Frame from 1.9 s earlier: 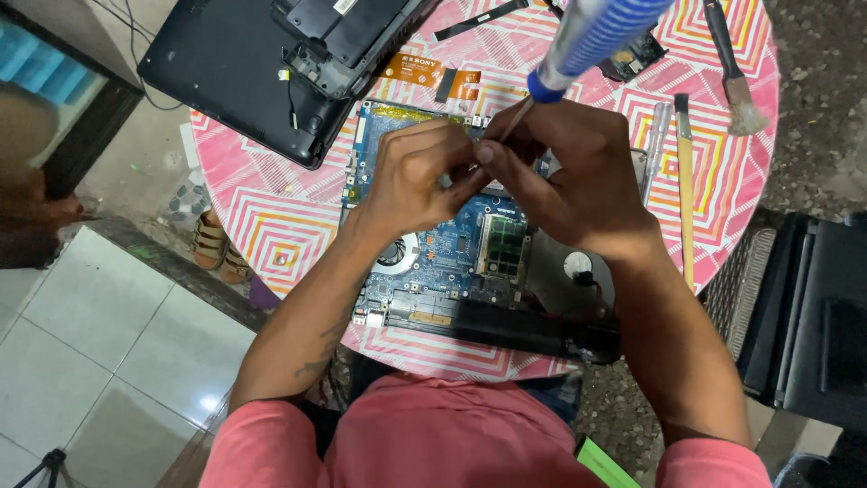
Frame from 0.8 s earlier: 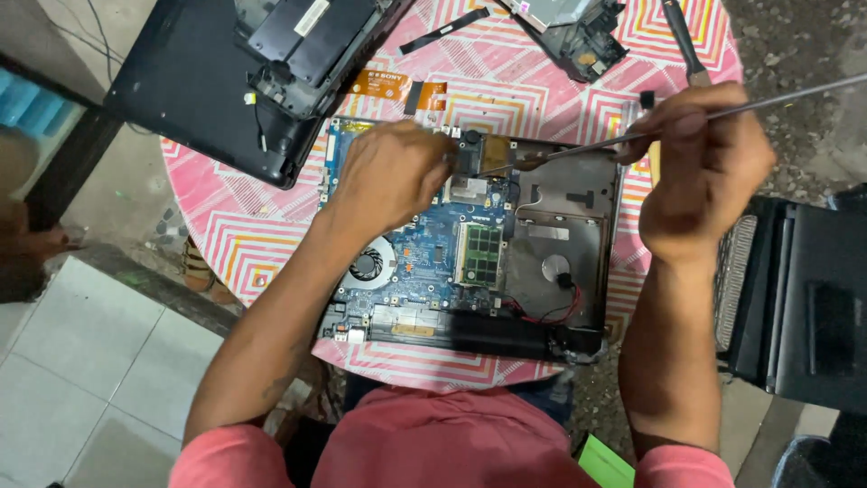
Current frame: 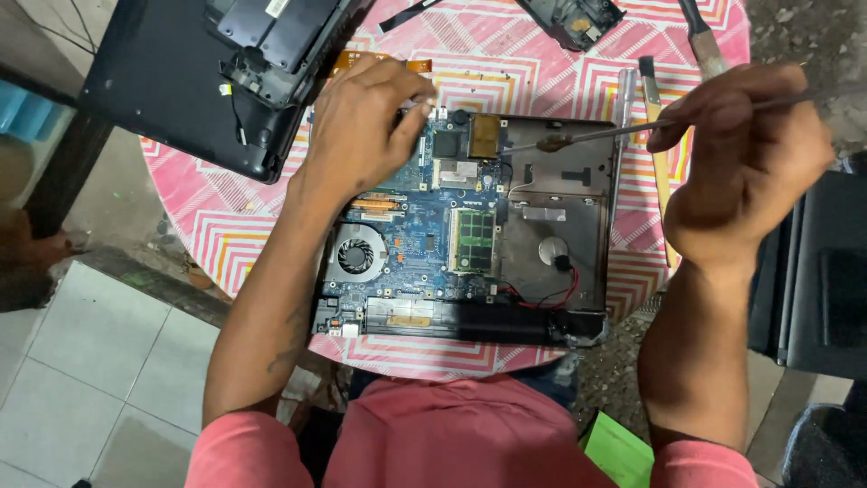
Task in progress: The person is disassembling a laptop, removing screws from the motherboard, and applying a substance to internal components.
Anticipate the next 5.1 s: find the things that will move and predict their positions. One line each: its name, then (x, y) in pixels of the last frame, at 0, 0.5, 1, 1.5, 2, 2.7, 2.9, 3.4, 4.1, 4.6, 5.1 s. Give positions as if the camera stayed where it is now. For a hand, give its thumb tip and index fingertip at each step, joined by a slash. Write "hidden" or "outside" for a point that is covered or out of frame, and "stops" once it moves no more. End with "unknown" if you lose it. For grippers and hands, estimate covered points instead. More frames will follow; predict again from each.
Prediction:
long screwdriver with blue and white handle: (725, 114) (702, 103) (693, 100) (696, 110) (697, 188) (681, 202) (675, 210) (677, 206) (685, 216) (722, 250) (626, 310)
left hand: (423, 112)/(430, 96) (412, 134)/(422, 103) (425, 128)/(435, 103) (456, 187)/(447, 158) (442, 166)/(440, 157) (437, 154)/(423, 157) (432, 154)/(420, 156) (428, 151)/(419, 154) (432, 150)/(428, 150) (425, 145)/(418, 144) (217, 229)/(240, 212)
right hand: (736, 94)/(672, 128) (709, 94)/(670, 112) (670, 100)/(628, 122) (684, 109)/(645, 128) (681, 189)/(651, 209) (633, 196)/(645, 219) (636, 214)/(651, 206) (623, 211)/(652, 210) (679, 209)/(650, 221) (722, 245)/(692, 245) (576, 299)/(563, 271)

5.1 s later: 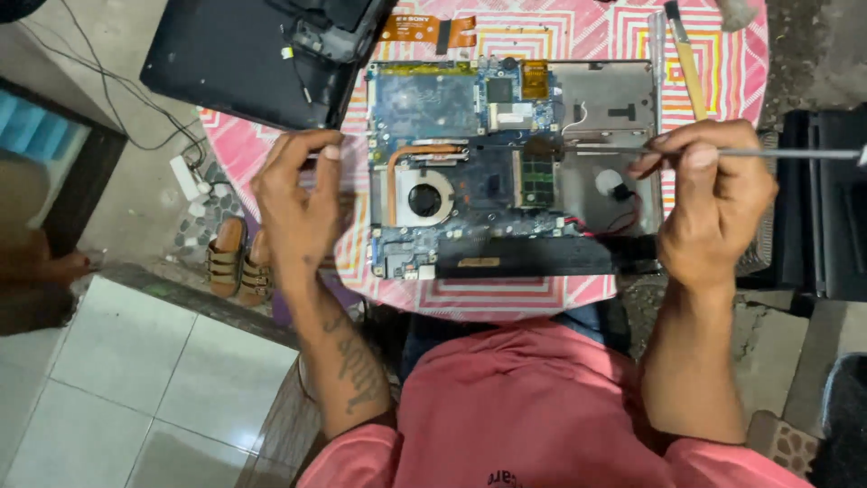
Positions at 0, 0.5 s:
long screwdriver with blue and white handle: (745, 153) (508, 180)
left hand: (326, 149)/(341, 137) (428, 252)/(428, 231)
right hand: (699, 146)/(665, 146) (487, 185)/(488, 204)

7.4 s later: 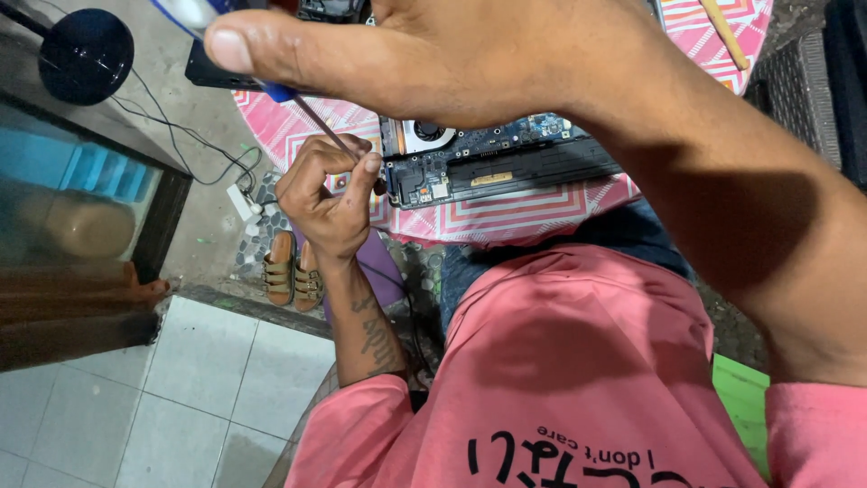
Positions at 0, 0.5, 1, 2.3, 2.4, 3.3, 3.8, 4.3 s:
long screwdriver with blue and white handle: (291, 98) (332, 88) (295, 98) (338, 95) (338, 95) (413, 27) (424, 33) (431, 46)
left hand: (373, 149)/(361, 169) (378, 155)/(380, 164) (381, 152)/(357, 182) (395, 170)/(363, 175) (387, 182)/(370, 170) (396, 172)/(389, 166) (352, 160)/(350, 154) (351, 152)/(358, 145)

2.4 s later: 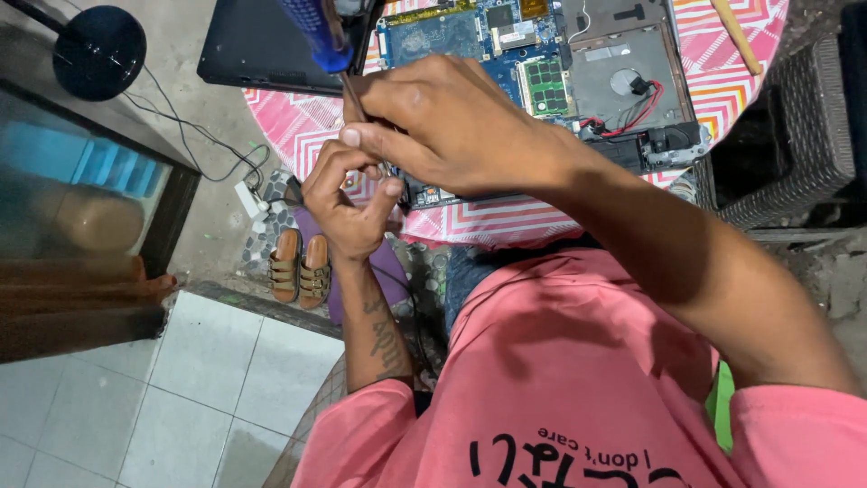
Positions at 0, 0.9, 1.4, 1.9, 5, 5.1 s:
long screwdriver with blue and white handle: (348, 87) (425, 17) (435, 25) (442, 37) (424, 12) (426, 7)
left hand: (395, 174)/(378, 163) (403, 166)/(397, 160) (359, 155)/(358, 149) (359, 146)/(366, 139) (436, 116)/(455, 90) (441, 113)/(460, 93)
right hand: (349, 131)/(397, 130) (404, 15)/(420, 46) (414, 29)/(433, 56) (421, 61)/(448, 71) unknown

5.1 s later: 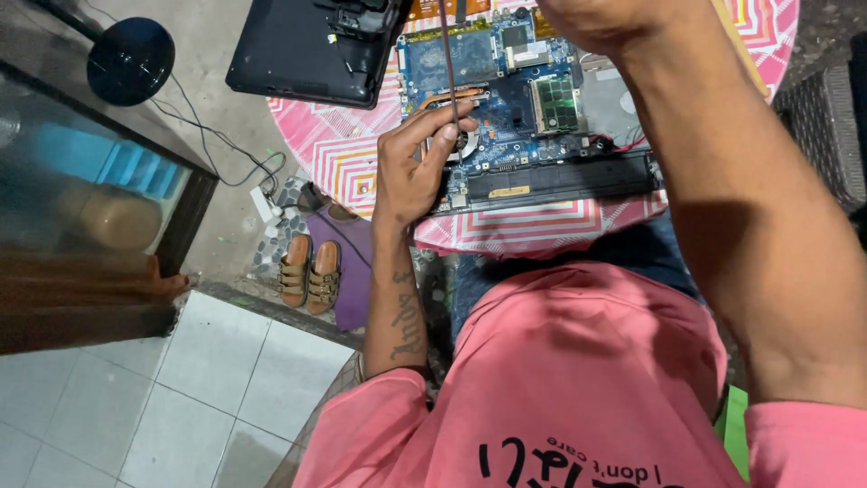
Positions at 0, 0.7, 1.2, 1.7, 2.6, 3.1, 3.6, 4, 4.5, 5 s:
long screwdriver with blue and white handle: (444, 30) (438, 17) (449, 17) (456, 24) (449, 35) (482, 38) (565, 37) (630, 37) (669, 52) (747, 184)
left hand: (455, 127)/(473, 110) (460, 118)/(450, 126) (459, 114)/(444, 130) (466, 116)/(452, 128) (471, 119)/(453, 127) (461, 163)/(457, 142) (366, 135)/(369, 124) (368, 158)/(371, 146) (357, 174)/(366, 145) (365, 172)/(368, 150)
right hand: (424, 29)/(449, 17) (413, 53)/(449, 60) (431, 60)/(446, 65) (435, 70)/(456, 78) (440, 67)/(478, 79) (471, 23)/(500, 57) unknown

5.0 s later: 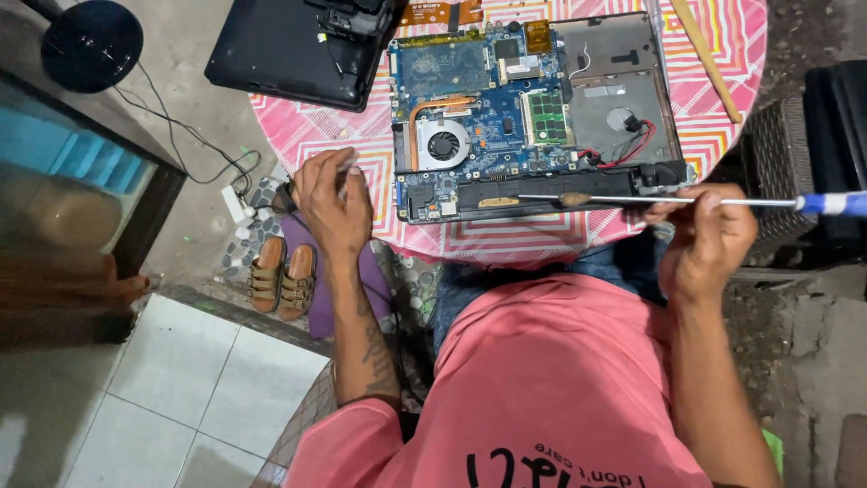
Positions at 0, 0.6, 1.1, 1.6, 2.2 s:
long screwdriver with blue and white handle: (725, 202) (694, 229) (677, 228) stops
left hand: (351, 173)/(355, 151) (407, 210)/(402, 175) (412, 210)/(405, 181) (435, 208)/(415, 179) (464, 206)/(431, 171)
right hand: (710, 193)/(685, 198) (681, 220)/(658, 220) (680, 222)/(650, 220) stops

